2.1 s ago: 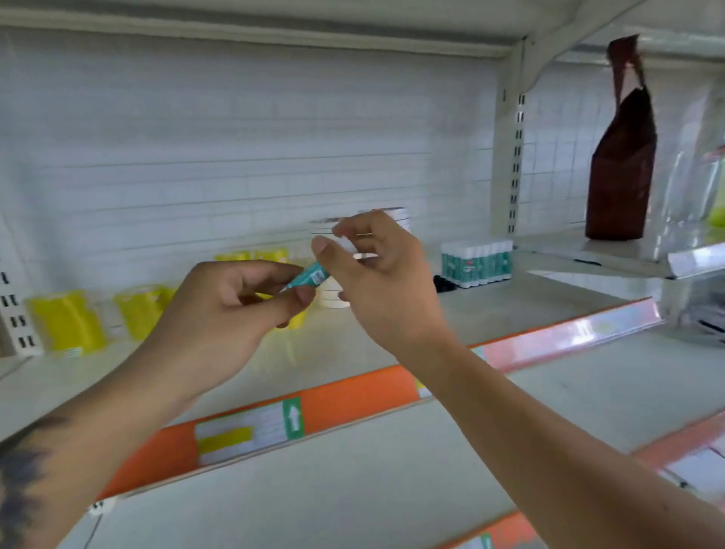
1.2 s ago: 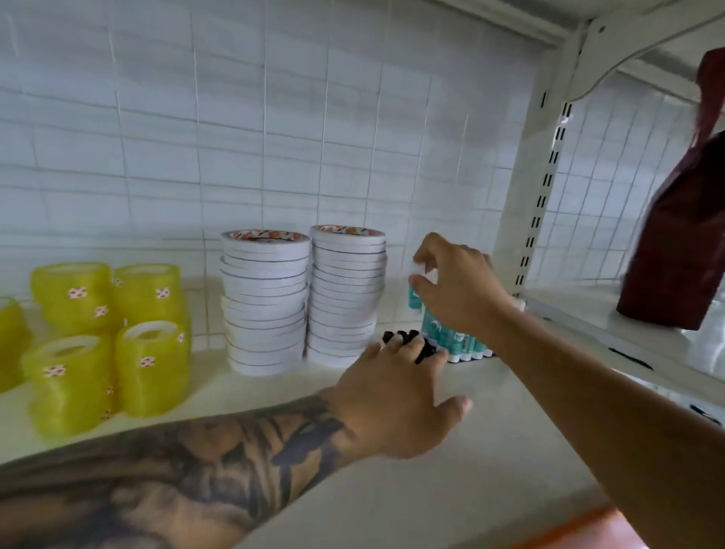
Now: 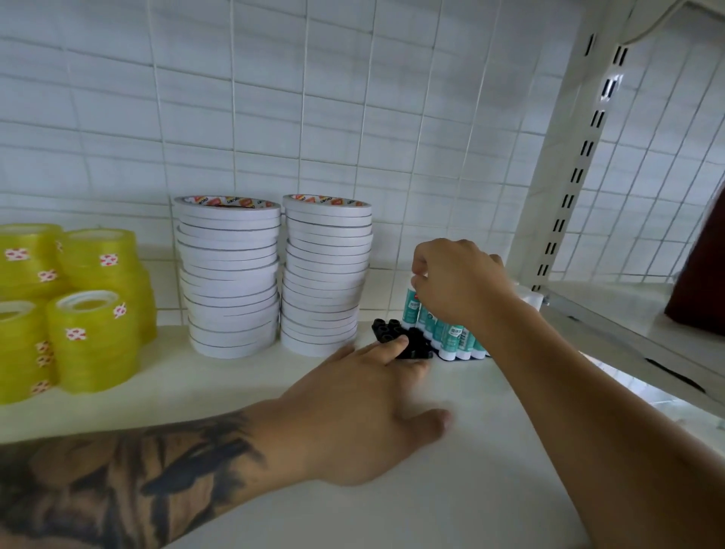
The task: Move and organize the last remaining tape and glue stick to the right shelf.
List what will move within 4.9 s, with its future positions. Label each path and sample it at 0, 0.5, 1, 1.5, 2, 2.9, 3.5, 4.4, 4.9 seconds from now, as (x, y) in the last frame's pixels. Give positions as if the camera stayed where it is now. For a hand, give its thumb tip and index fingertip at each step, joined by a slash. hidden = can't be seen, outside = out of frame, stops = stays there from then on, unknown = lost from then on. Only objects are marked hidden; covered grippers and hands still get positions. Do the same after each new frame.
left hand: (456, 406)/(439, 344) (238, 482)/(247, 383) unknown
right hand: (423, 272)/(417, 272) (424, 245)/(423, 223) unknown

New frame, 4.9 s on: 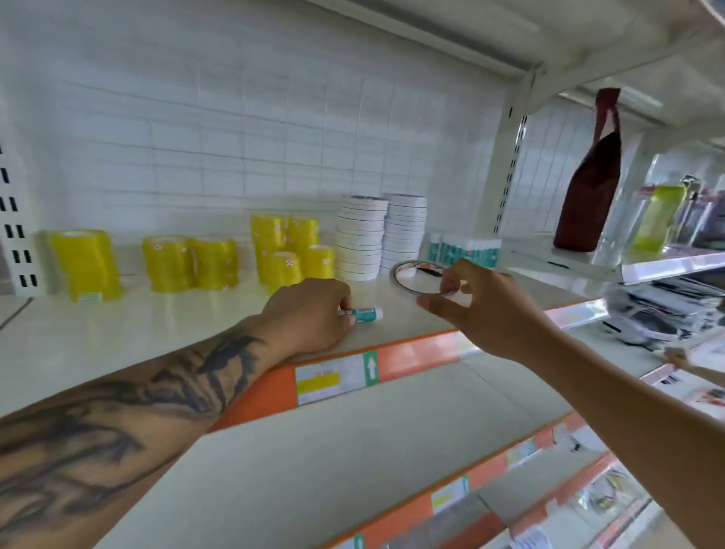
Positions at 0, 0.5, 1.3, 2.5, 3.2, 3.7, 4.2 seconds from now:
green and white glue stick: (362, 315) (410, 294) (477, 247) (477, 247) (421, 269) (582, 216) (537, 221)
white tape roll with printed core: (421, 278) (418, 273) (386, 188) (373, 196) stops
left hand: (353, 315)/(348, 313) (393, 308)/(374, 279) (409, 210)/(395, 197) (387, 197)/(368, 174) (348, 285)/(354, 282) (457, 230)/(457, 224) (470, 293)/(443, 270)
right hand: (419, 299)/(442, 295) (438, 286)/(441, 279) (455, 295)/(429, 274) (452, 297)/(426, 280) (457, 295)/(425, 280) (474, 241)/(469, 235) (473, 215)/(479, 215)

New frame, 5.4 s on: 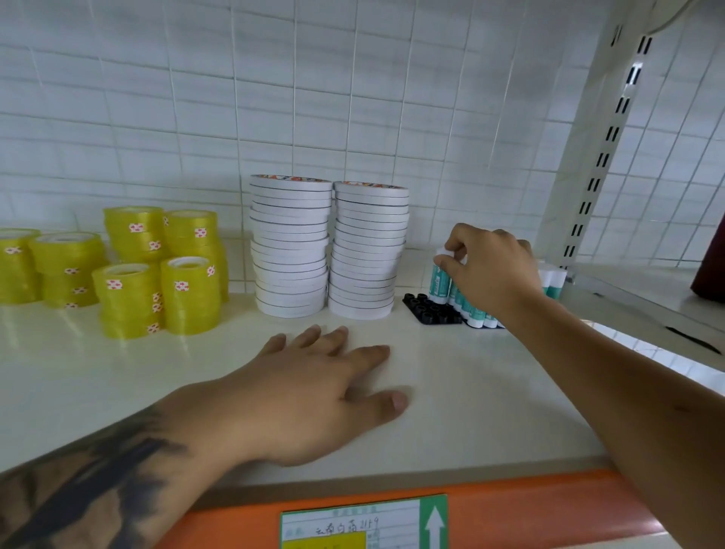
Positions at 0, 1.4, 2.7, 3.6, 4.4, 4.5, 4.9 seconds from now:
green and white glue stick: hidden hidden outside hidden hidden outside (148, 338)
green and white glue stick: hidden hidden outside outside hidden hidden (354, 357)
right hand: (442, 253)/(453, 250) outside outside outside unknown

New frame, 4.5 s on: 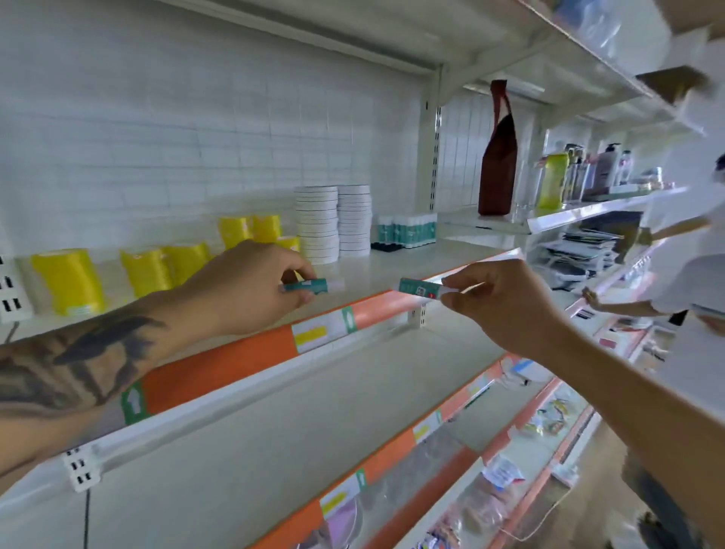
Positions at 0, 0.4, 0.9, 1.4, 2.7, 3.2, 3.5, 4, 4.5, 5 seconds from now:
green and white glue stick: (310, 286) (355, 243) (386, 262) (391, 254) (391, 254) (376, 247) (368, 243) (368, 247) (403, 222) (417, 216)
green and white glue stick: (423, 289) (413, 234) (411, 234) (429, 213) (401, 229) stops
left hand: (314, 290)/(318, 278) (355, 249)/(355, 247) (384, 271)/(379, 269) (419, 224)/(421, 219) (423, 250)/(397, 243) (414, 237)/(393, 238) (349, 248)/(336, 244) (349, 253)/(347, 253) (395, 223)/(388, 220) (421, 253)/(403, 247)
right hand: (442, 292)/(444, 290) (427, 236)/(427, 232) (419, 233)/(417, 231) (429, 207)/(426, 200) (397, 215)/(395, 217) (399, 216)/(396, 207) (391, 228)/(390, 226) (390, 232)/(392, 232) (394, 212)/(391, 212) (408, 204)/(411, 205)

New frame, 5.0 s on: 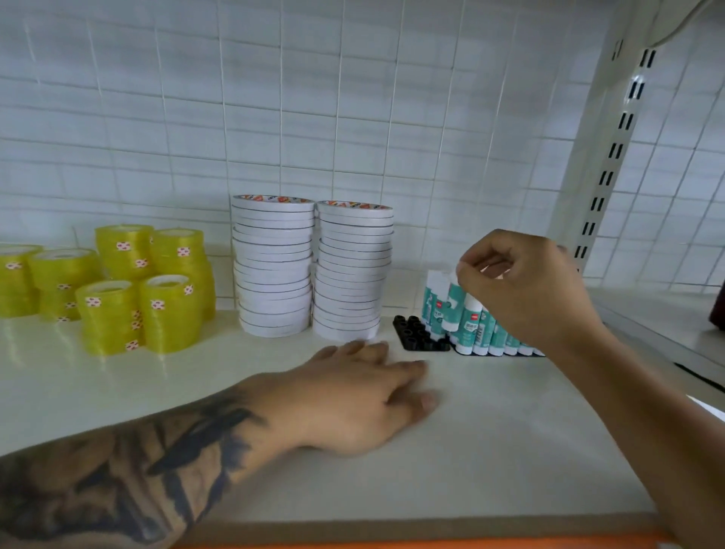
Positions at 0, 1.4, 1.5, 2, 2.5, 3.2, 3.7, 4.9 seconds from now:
green and white glue stick: (454, 303) (443, 322) stops
left hand: (435, 398)/(425, 354) (408, 390)/(399, 348) (355, 382)/(353, 334) outside unknown
right hand: (463, 265)/(465, 269) (441, 301)/(451, 280) (413, 312)/(422, 285) outside outside outside outside outside

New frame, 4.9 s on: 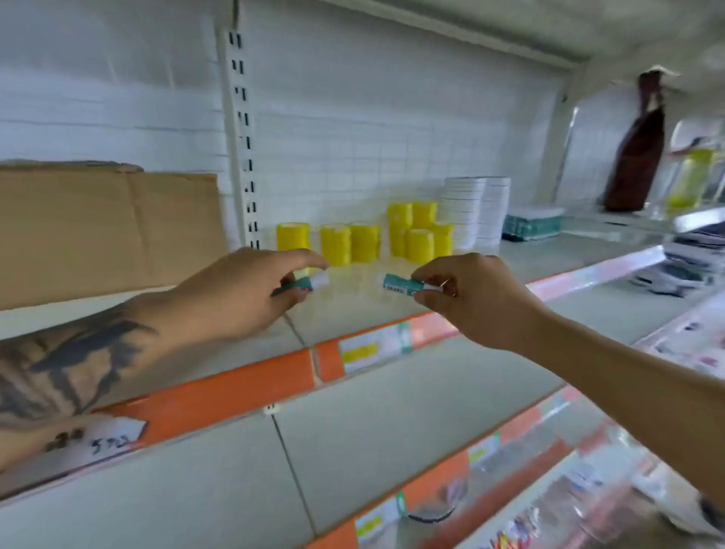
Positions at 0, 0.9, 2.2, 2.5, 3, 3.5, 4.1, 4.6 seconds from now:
green and white glue stick: (301, 284) (565, 255) (544, 245) (544, 245) (544, 245) (543, 248) (542, 252) (567, 200)
green and white glue stick: (408, 285) (639, 261) (553, 206) (523, 213) (513, 225) (516, 224) hidden hidden
left hand: (310, 290)/(331, 263) (563, 258)/(579, 246) (570, 217)/(554, 221) (573, 246)/(538, 234) (571, 246)/(538, 236) (571, 246)/(542, 238) (525, 262)/(514, 259) (554, 216)/(542, 214)
right hand: (419, 293)/(411, 281) (649, 265)/(637, 260) (559, 191)/(564, 185) (521, 204)/(523, 198) (511, 212)/(514, 211) (516, 205)/(519, 209) (548, 224)/(547, 229) (555, 189)/(559, 184)

